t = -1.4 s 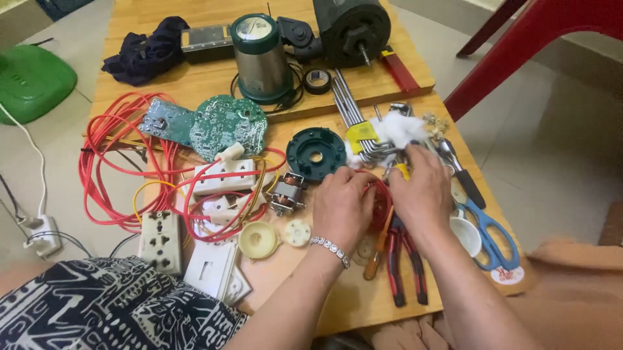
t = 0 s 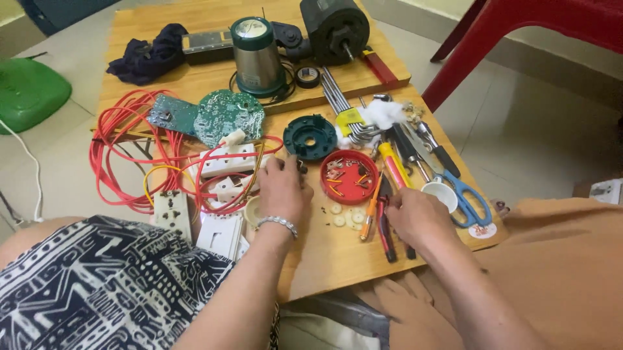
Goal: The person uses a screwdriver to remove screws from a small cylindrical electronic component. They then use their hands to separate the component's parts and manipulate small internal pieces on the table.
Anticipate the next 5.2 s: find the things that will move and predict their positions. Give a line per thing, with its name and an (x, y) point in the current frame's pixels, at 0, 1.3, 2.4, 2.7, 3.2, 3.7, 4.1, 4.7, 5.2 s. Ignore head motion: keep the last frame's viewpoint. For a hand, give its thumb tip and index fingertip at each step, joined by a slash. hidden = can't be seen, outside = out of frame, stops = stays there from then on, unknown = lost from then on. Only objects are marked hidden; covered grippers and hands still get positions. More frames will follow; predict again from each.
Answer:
small metal electric motor with copper windings: (295, 169) (312, 163) (331, 154) (330, 153) (323, 153) stops
thin orange screwdriver: (371, 209) (371, 209) (413, 186) (420, 188) (397, 184) (377, 172) (362, 182) (374, 172) (382, 170)
left hand: (305, 190)/(295, 162) (274, 139)/(309, 155) (312, 138)/(324, 149) (312, 137)/(322, 147) (304, 136)/(318, 147) (301, 137)/(317, 146) (300, 136)/(316, 147) (303, 136)/(317, 146) (296, 138)/(313, 147)
right hand: (389, 212)/(391, 213) (397, 188)/(409, 200) (400, 190)/(407, 196) (410, 182)/(408, 189) (396, 195)/(397, 197) (389, 192)/(382, 182) (378, 201)/(371, 194) (386, 193)/(382, 187) (387, 191)/(384, 178)

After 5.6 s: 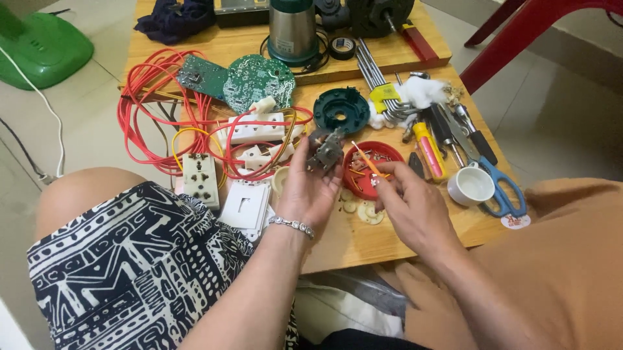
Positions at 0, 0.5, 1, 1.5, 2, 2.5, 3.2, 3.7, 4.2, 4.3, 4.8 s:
small metal electric motor with copper windings: (326, 151) (322, 158) (320, 160) (319, 161) (320, 159) (319, 160) (277, 151) (287, 153) (265, 145) (264, 145) (270, 144)
thin orange screwdriver: (373, 168) (356, 173) (345, 176) (357, 192) (357, 190) (355, 190) (351, 199) (343, 198) (338, 205) (338, 204) (312, 204)
left hand: (302, 136)/(315, 146) (305, 133)/(311, 140) (310, 134)/(301, 139) (313, 137)/(306, 135) (311, 136)/(306, 133) (310, 136)/(308, 134) (261, 126)/(252, 130) (275, 129)/(263, 131) (260, 125)/(244, 127) (262, 129)/(240, 129) (279, 127)/(255, 124)
right hand: (378, 184)/(372, 172) (360, 193)/(356, 180) (357, 189)/(345, 182) (359, 185)/(357, 199) (361, 182)/(375, 198) (362, 181)/(378, 197) (358, 191)/(355, 204) (353, 202)/(349, 211) (353, 203)/(345, 213) (346, 205)/(341, 213) (322, 211)/(317, 217)

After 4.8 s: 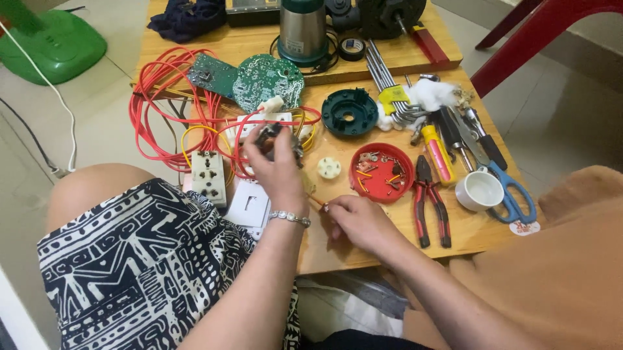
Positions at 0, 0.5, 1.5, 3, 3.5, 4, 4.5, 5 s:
small metal electric motor with copper windings: (279, 142) (286, 148) (299, 182) (316, 173) stops
thin orange screwdriver: (319, 202) (330, 195) hidden (357, 181) (345, 194) (360, 188) (342, 189) (355, 202)
cream round plastic cap: (304, 183) (309, 184) (326, 151) stops
left hand: (289, 125)/(265, 121) (291, 132)/(271, 129) (292, 159)/(275, 171) (299, 147)/(299, 163) (301, 149)/(303, 162) (302, 148)/(304, 160) (298, 149)/(304, 160) (307, 153)/(302, 161)
right hand: (329, 210)/(324, 216) (342, 203)/(335, 207) (346, 203)/(340, 211) (366, 192)/(358, 197) (359, 206)/(353, 208) (364, 202)/(361, 189) (353, 201)/(342, 201) (350, 194)/(350, 205)

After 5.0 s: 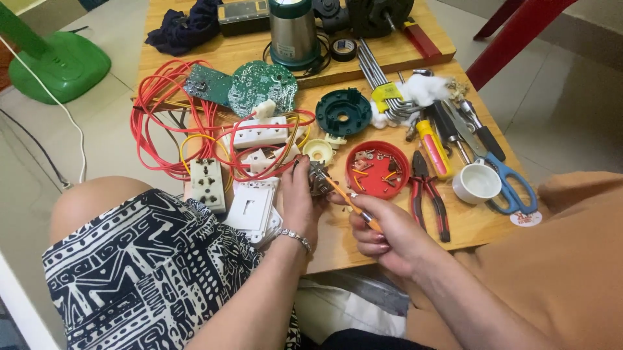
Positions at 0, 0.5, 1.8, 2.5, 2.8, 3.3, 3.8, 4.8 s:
thin orange screwdriver: (351, 202) (347, 191) (353, 185) (354, 186) (357, 191) stops
left hand: (304, 156)/(301, 163) (315, 156)/(308, 162) (321, 154)/(305, 155) (331, 167)/(304, 155) stops
right hand: (346, 194)/(346, 206) (357, 205)/(350, 195) (365, 197)/(359, 185) (360, 199)/(361, 185) (368, 195)/(357, 201) (370, 195)/(358, 195) (360, 204)/(356, 189) (361, 205)/(362, 187)

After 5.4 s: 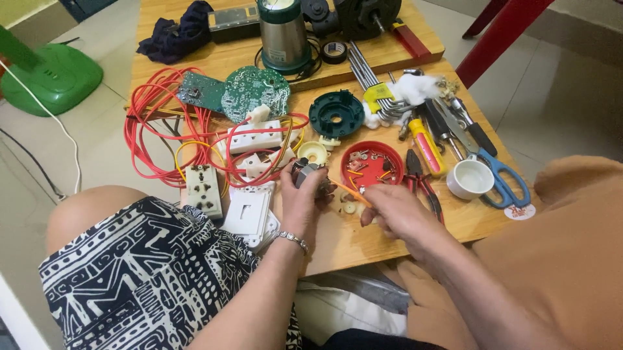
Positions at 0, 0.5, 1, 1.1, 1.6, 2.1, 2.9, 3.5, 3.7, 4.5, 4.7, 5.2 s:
small metal electric motor with copper windings: (310, 176) (309, 175) (309, 176) (309, 178) (310, 178) (310, 178) (310, 177) (310, 177) (310, 176) (311, 178) (311, 179) (336, 188)
thin orange screwdriver: (353, 193) (350, 186) (352, 188) (355, 191) (355, 196) (358, 196) (351, 190) (353, 194) (355, 192) (354, 200) (354, 203) (370, 176)
left hand: (325, 171)/(300, 161) (324, 170)/(299, 160) (325, 172)/(299, 162) (325, 172)/(299, 162) (326, 173)/(300, 164) (326, 173)/(300, 164) (327, 171)/(300, 161) (325, 171)/(300, 162) (325, 171)/(299, 161) (328, 174)/(302, 163) (329, 175)/(304, 164) (330, 162)/(327, 161)
right hand: (365, 193)/(355, 199) (364, 198)/(359, 184) (363, 201)/(362, 186) (363, 206)/(360, 185) (350, 213)/(354, 201) (362, 191)/(355, 198) (357, 199)/(354, 192) (359, 195)/(354, 216) (361, 208)/(360, 190) (357, 220)/(356, 204) (355, 222)/(357, 212) (355, 192)/(357, 189)

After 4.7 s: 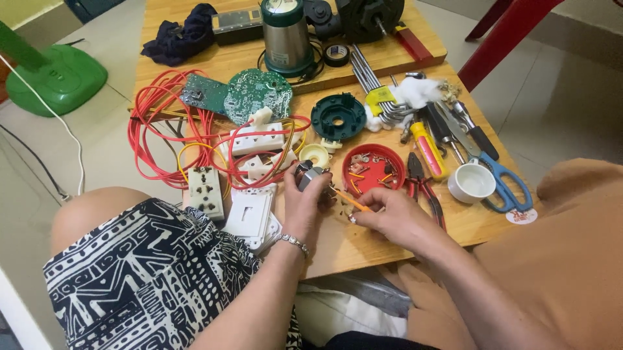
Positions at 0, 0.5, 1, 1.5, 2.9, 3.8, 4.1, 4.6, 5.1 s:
small metal electric motor with copper windings: (312, 179) (337, 188) (339, 189) (339, 187) (331, 184) (328, 179) (333, 174) (335, 177) (341, 171)
thin orange screwdriver: (355, 203) (371, 176) (373, 176) (370, 176) (366, 180) (381, 171) (371, 175) (363, 180) (366, 180)
left hand: (330, 175)/(305, 164) (331, 162)/(329, 162) (339, 166)/(331, 164) (341, 166)/(333, 162) (340, 166)/(326, 164) (314, 150)/(329, 162) (320, 147)/(323, 160) (326, 155)/(330, 160) (329, 155)/(326, 154)
right hand: (355, 222)/(358, 212) (356, 193)/(358, 189) (357, 196)/(358, 190) (356, 196)/(358, 192) (354, 200)/(355, 196) (368, 188)/(370, 184) (363, 193)/(361, 186) (357, 199)/(354, 191) (358, 196)/(356, 191)

